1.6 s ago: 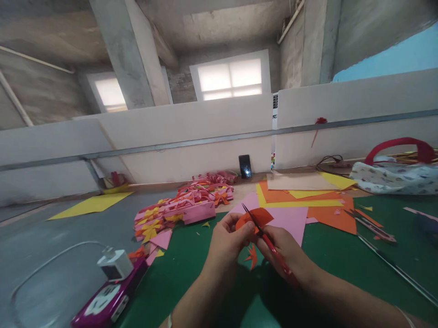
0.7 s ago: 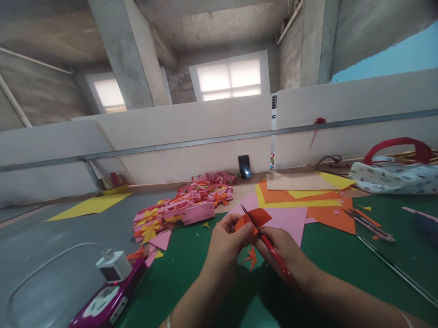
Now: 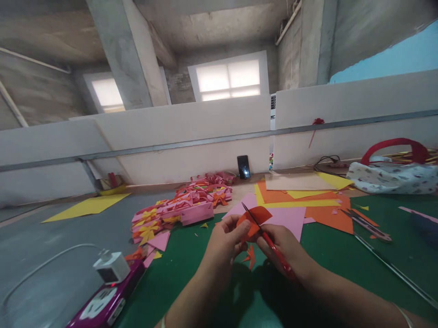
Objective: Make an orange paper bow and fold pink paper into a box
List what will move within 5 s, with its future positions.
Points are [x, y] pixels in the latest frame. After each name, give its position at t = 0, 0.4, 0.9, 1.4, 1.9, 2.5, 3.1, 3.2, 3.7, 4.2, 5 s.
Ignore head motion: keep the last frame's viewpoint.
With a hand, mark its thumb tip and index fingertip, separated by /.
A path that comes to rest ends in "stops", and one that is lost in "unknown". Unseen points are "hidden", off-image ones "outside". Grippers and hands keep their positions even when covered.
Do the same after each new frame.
orange paper bow cutout: [253, 220] [253, 220] [243, 211] [246, 212] [245, 213] [246, 212] [248, 214] [249, 215] [252, 216] [255, 220] [255, 221]
left hand: [254, 222]/[249, 221] [255, 227]/[253, 231] [243, 218]/[239, 220] [246, 219]/[243, 225] [246, 220]/[243, 224] [245, 221]/[242, 224] [246, 224]/[244, 228] [248, 225]/[245, 228] [251, 225]/[247, 228] [255, 230]/[250, 232] [258, 231]/[251, 233]
right hand: [256, 240]/[255, 248] [258, 240]/[260, 253] [263, 254]/[254, 247] [261, 254]/[255, 250] [260, 251]/[254, 252] [264, 252]/[269, 256] [262, 249]/[255, 248] [262, 251]/[253, 246] [260, 246]/[257, 249] [262, 249]/[252, 245] [260, 246]/[253, 249]

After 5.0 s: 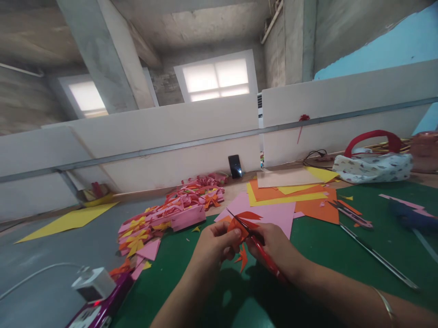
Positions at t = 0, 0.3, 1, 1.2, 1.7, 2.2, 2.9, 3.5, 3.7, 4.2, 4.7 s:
red-handled scissors: [255, 242] [256, 242] [273, 219] [271, 218] [268, 221] [264, 241] [263, 243] stops
orange paper bow cutout: [243, 221] [235, 213] [242, 222] [243, 225] [237, 225] [223, 218] [227, 221] stops
left hand: [246, 231]/[239, 234] [236, 224]/[232, 226] [244, 232]/[238, 235] [245, 229]/[243, 233] [241, 226]/[241, 232] [228, 219]/[228, 223] [233, 223]/[233, 224] [233, 224]/[234, 221] [234, 225]/[234, 221] [234, 224]/[234, 221] [237, 227]/[240, 219]
right hand: [249, 246]/[242, 249] [253, 251]/[241, 245] [249, 219]/[255, 207] [249, 224]/[253, 212] [247, 228]/[250, 215] [249, 254]/[254, 252] [246, 254]/[259, 258] [246, 257]/[263, 258] stops

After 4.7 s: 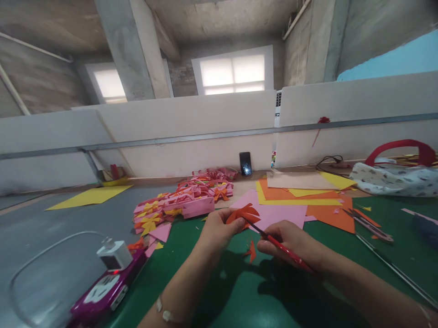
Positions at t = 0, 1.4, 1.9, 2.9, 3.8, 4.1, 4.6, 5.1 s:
red-handled scissors: [274, 241] [273, 241] [281, 221] [282, 221] [269, 241] stops
orange paper bow cutout: [244, 215] [243, 214] [239, 208] [241, 208] [241, 206] [242, 207] stops
left hand: [251, 221]/[254, 214] [248, 216]/[250, 212] [240, 209]/[242, 211] [246, 219]/[244, 214] [248, 217]/[245, 211] [248, 218]/[247, 214] [249, 218]/[246, 215] [244, 216]/[240, 213]
right hand: [257, 249]/[276, 254] [258, 248]/[268, 255] [261, 228]/[264, 224] [262, 225]/[266, 216] [253, 240]/[261, 241] [252, 239]/[266, 246] [253, 239]/[272, 247] [255, 241]/[276, 250]

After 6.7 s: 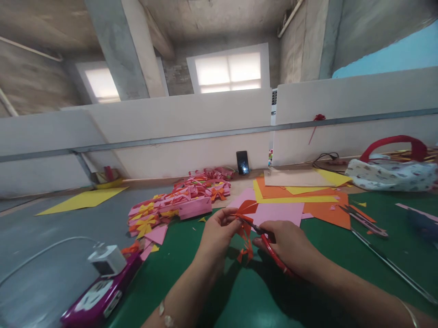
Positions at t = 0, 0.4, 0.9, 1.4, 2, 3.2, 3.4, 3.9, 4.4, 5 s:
red-handled scissors: [265, 238] [265, 238] [265, 238] [266, 239] [265, 238] [273, 233] [278, 219] [276, 221] stops
orange paper bow cutout: [244, 214] [245, 214] [245, 215] [246, 215] [247, 216] [235, 206] [244, 212] [253, 221] [242, 214] [249, 228]
left hand: [245, 221]/[239, 211] [246, 220]/[240, 212] [246, 221]/[241, 213] [247, 222]/[242, 214] [248, 224]/[243, 214] [236, 213]/[230, 204] [244, 220]/[240, 212] [253, 225]/[251, 220] [240, 216]/[238, 215] [250, 226]/[247, 228]
right hand: [256, 240]/[266, 245] [251, 240]/[269, 248] [252, 241]/[269, 249] [261, 242]/[269, 249] [268, 240]/[263, 242] [265, 245]/[258, 235] [256, 228]/[257, 212] [257, 226]/[257, 220] [258, 232]/[255, 218] [258, 229]/[259, 219]

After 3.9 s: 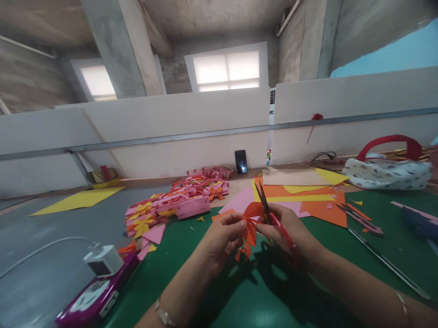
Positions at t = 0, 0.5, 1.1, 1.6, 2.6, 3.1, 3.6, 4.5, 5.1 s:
red-handled scissors: [273, 220] [271, 220] [273, 221] [272, 221] [261, 235] stops
orange paper bow cutout: [251, 220] [240, 213] [246, 227] [247, 230] [228, 202] [232, 203] [234, 204] [236, 206] [236, 207]
left hand: [250, 223]/[249, 219] [237, 214]/[236, 214] [248, 225]/[245, 227] [249, 223]/[247, 223] [230, 213]/[227, 204] [234, 215]/[230, 207] [237, 217]/[233, 209] stops
right hand: [254, 225]/[254, 219] [256, 230]/[253, 217] [255, 228]/[257, 218] [256, 229]/[256, 219] [255, 246]/[256, 242] [247, 242]/[254, 244] [245, 240]/[254, 244] [247, 238]/[261, 246] [247, 239]/[263, 247]

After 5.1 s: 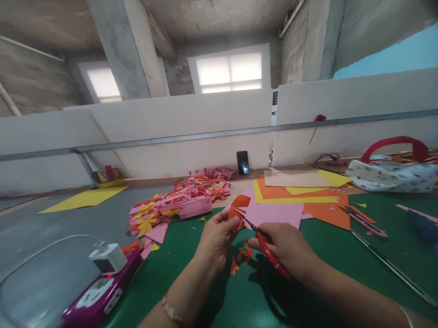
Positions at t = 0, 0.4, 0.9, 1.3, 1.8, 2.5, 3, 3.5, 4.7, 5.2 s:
red-handled scissors: [261, 237] [261, 236] [262, 236] [262, 236] [262, 234] [262, 234] [281, 209] [275, 217] [314, 227] [353, 255]
orange paper bow cutout: [238, 208] [239, 207] [241, 209] [241, 210] [241, 212] [243, 211] [252, 222] [253, 230] [205, 196] [221, 200]
left hand: [241, 220]/[237, 211] [242, 220]/[238, 212] [244, 222]/[240, 214] [245, 222]/[240, 214] [245, 224]/[242, 215] [246, 225]/[242, 216] [254, 234]/[250, 223] [257, 231]/[253, 237] [205, 197]/[202, 196] [219, 204]/[218, 205]
right hand: [248, 239]/[265, 248] [250, 239]/[262, 243] [250, 238]/[263, 244] [252, 238]/[264, 244] [253, 238]/[262, 240] [256, 237]/[260, 238] [264, 206]/[265, 208] [259, 226]/[259, 214] [319, 234]/[311, 231] [244, 274]/[242, 243]

